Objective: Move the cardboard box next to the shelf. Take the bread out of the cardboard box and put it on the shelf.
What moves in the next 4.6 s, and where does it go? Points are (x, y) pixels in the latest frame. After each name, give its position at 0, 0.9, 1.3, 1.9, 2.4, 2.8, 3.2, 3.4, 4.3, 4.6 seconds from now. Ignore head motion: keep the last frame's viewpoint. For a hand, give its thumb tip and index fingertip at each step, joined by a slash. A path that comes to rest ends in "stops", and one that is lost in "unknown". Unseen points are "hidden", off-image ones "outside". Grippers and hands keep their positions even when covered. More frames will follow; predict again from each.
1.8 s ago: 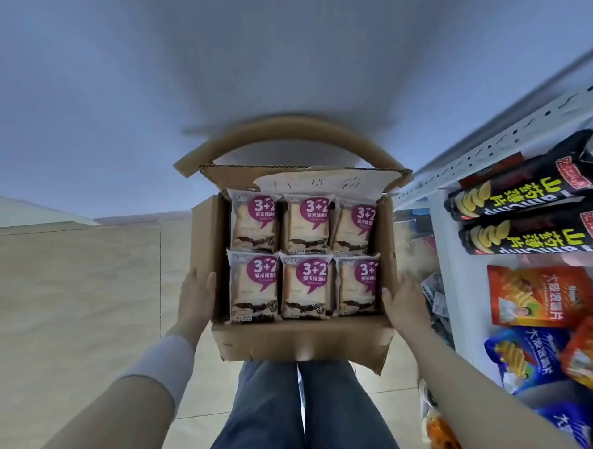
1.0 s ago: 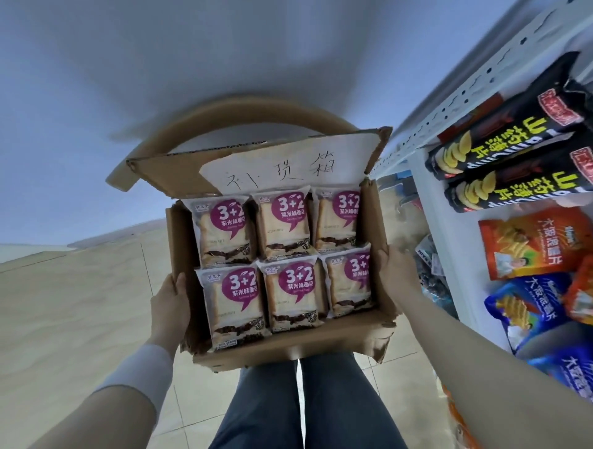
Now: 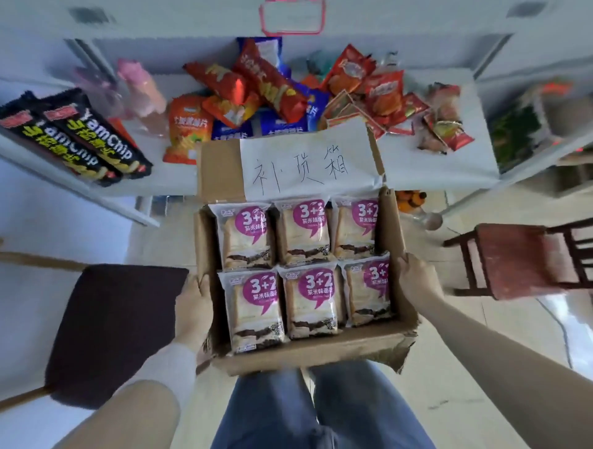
open cardboard box: (304, 267) outside outside (589, 277) (572, 277) stops
purple 3+2 bread packet: (253, 309) (544, 239) outside (565, 239) (553, 240) (549, 241) (569, 240) (565, 241) outside outside
purple 3+2 bread packet: (310, 302) (574, 294) outside (567, 278) (552, 278) (547, 279) (569, 275) (555, 278) outside outside
purple 3+2 bread packet: (303, 231) outside outside outside outside outside outside stops
purple 3+2 bread packet: (369, 290) outside outside outside (581, 313) (574, 313) stops
purple 3+2 bread packet: (245, 236) outside outside outside (582, 241) (575, 242) (591, 239) stops
purple 3+2 bread packet: (356, 226) outside outside outside outside outside stops
left hand: (205, 274)/(209, 282) (570, 186)/(547, 191) outside (584, 210)/(568, 210) (566, 213)/(552, 215) (563, 215)/(549, 214) (580, 238)/(579, 215) (569, 244)/(563, 226) outside outside
right hand: (401, 256)/(401, 259) outside outside outside outside/(592, 347) outside/(587, 347) (568, 273)/(576, 295) (548, 268)/(548, 291) outside outside

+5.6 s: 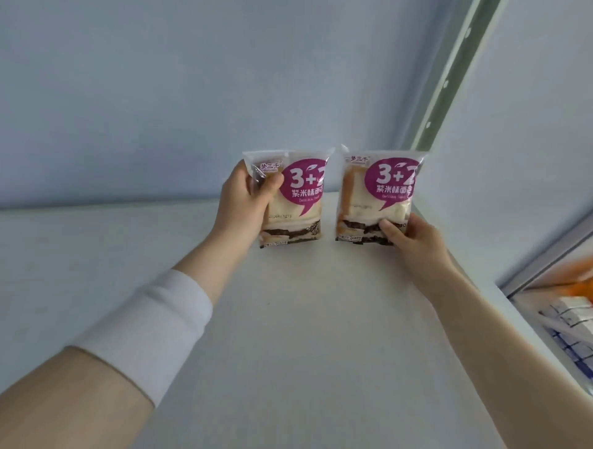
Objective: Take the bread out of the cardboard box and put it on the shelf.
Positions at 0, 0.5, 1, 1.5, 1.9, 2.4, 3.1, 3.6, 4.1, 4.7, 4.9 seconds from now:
purple 3+2 bread packet: (290, 197) (293, 165) (293, 165) (291, 141) stops
purple 3+2 bread packet: (377, 197) (358, 168) (355, 168) (355, 149) stops
left hand: (280, 172)/(274, 165) (285, 145)/(279, 137) (287, 144)/(266, 136) (278, 221)/(258, 184) outside/(343, 370) unknown
right hand: (379, 220)/(380, 213) (359, 187)/(359, 178) (354, 188)/(368, 170) (365, 238)/(388, 200) outside/(496, 436) unknown

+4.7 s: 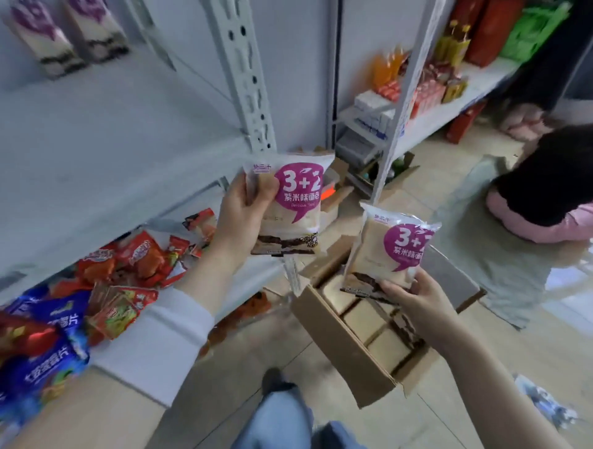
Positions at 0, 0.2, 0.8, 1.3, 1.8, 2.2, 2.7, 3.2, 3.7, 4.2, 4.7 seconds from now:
purple 3+2 bread packet: (289, 204) (159, 144) (17, 89) (39, 49) (46, 47) (47, 49) (29, 24) stops
purple 3+2 bread packet: (389, 256) (292, 183) (108, 70) (97, 29) (95, 27) (98, 29) (81, 8) stops
left hand: (275, 177)/(271, 185) (118, 107)/(115, 123) outside (7, 27)/outside (15, 25)/(5, 29) (7, 23)/outside (68, 119)/(57, 104) (219, 186)/(220, 164) (367, 296)/(367, 281) (371, 272)/(361, 254) (369, 257)/(363, 246)
right hand: (379, 284)/(382, 269) (286, 221)/(291, 201) (110, 95)/(115, 87) (106, 49)/(109, 37) (108, 49)/(111, 35) (103, 49)/(121, 28) (99, 113)/(106, 85) (259, 205)/(274, 178) (433, 344)/(443, 331) (400, 319)/(421, 329) (403, 318)/(416, 331)

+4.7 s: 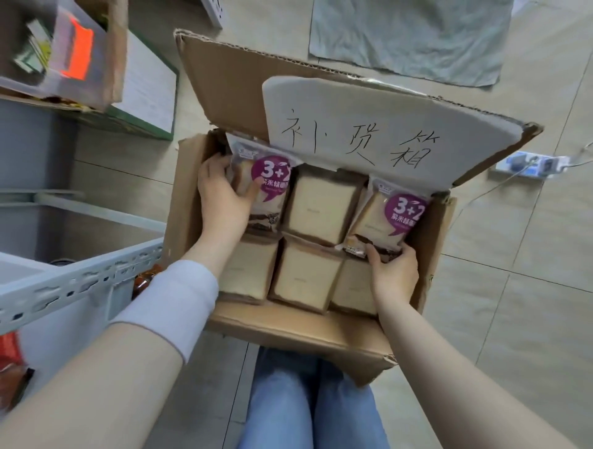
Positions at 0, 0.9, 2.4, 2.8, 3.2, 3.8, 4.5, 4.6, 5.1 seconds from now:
purple 3+2 bread packet: (387, 220) outside hidden hidden hidden hidden hidden hidden hidden
right hand: (369, 242)/(396, 241) outside unknown

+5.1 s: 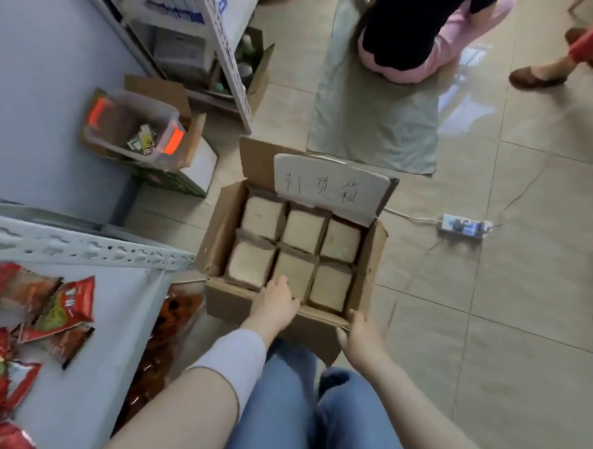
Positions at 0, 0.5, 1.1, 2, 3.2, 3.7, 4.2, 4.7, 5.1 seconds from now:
white bread in clear wrapper: (331, 287) (332, 281) (330, 282) hidden hidden outside hidden hidden hidden
left hand: (299, 295)/(287, 279) (297, 266)/(276, 253) (284, 254)/(274, 247) unknown
right hand: (338, 325)/(352, 309) (322, 285)/(354, 280) (327, 284)/(342, 287) unknown

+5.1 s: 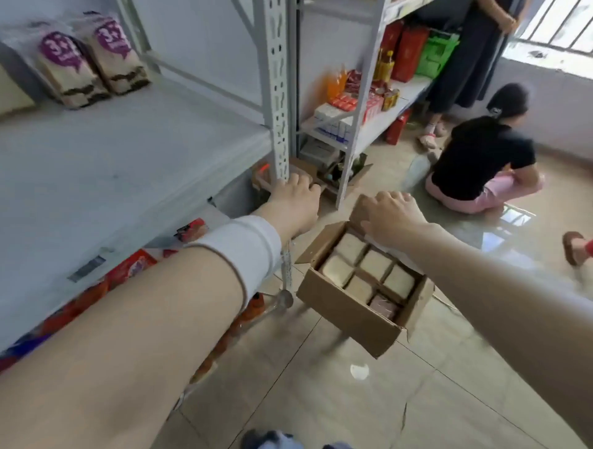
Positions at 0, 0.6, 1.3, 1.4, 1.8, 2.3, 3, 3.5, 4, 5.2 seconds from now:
white bread in clear wrapper: (337, 270) (337, 270) (343, 274) (344, 276) (346, 269) (345, 234) outside outside outside hidden
white bread in clear wrapper: (359, 290) (359, 290) (364, 286) (365, 287) (371, 285) (396, 258) (83, 150) outside outside outside
left hand: (313, 206)/(309, 186) (364, 268)/(355, 259) (346, 268)/(337, 256) (347, 269)/(340, 263) (348, 258)/(344, 255) (340, 214)/(332, 219) outside outside outside (288, 178)/(288, 164)
right hand: (366, 217)/(368, 200) (407, 297)/(409, 296) (356, 294)/(369, 306) (355, 294)/(368, 306) (365, 296)/(374, 304) (392, 280)/(399, 276) (135, 175)/(143, 170) (34, 107)/(49, 97) (31, 102)/(47, 82) (335, 196)/(341, 182)

